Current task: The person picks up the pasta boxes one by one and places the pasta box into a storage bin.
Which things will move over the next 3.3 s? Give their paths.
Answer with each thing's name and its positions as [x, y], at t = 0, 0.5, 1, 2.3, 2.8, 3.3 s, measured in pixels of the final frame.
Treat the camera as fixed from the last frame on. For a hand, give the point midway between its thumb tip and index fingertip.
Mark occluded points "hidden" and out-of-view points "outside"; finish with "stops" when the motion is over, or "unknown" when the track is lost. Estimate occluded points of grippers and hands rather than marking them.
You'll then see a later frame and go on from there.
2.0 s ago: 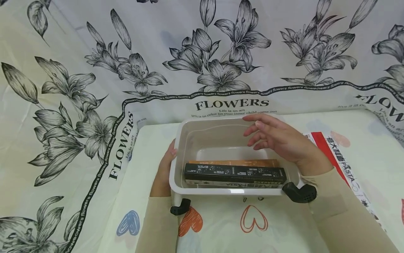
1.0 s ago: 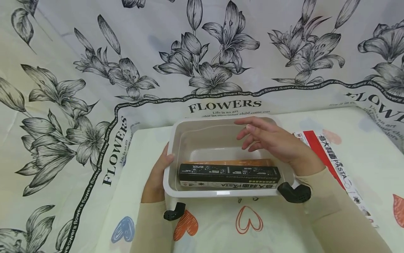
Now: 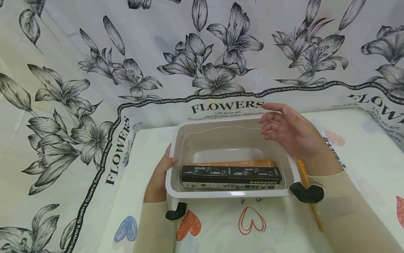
right hand: [268, 109] [296, 110] [316, 118] unknown

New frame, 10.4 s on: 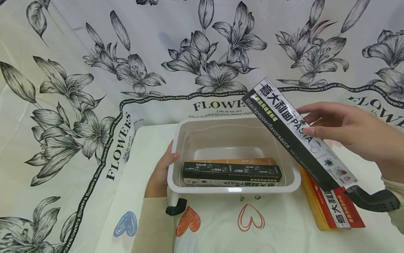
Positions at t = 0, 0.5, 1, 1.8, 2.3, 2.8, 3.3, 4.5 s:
black and white pasta box: [298, 134] [281, 129] [261, 125] [230, 123] [229, 128] [227, 134] [224, 140] [225, 151]
right hand: [298, 121] [278, 117] [257, 115] [225, 114] [220, 121] [217, 128] [215, 136] [214, 146]

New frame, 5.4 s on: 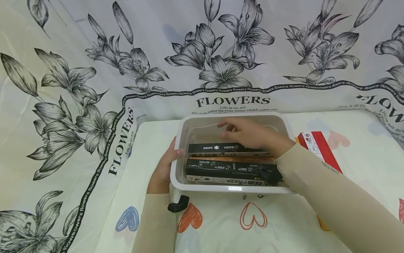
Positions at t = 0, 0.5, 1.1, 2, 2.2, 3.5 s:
right hand: [214, 131] [218, 116] [233, 93] [265, 95] [271, 95] [311, 105]

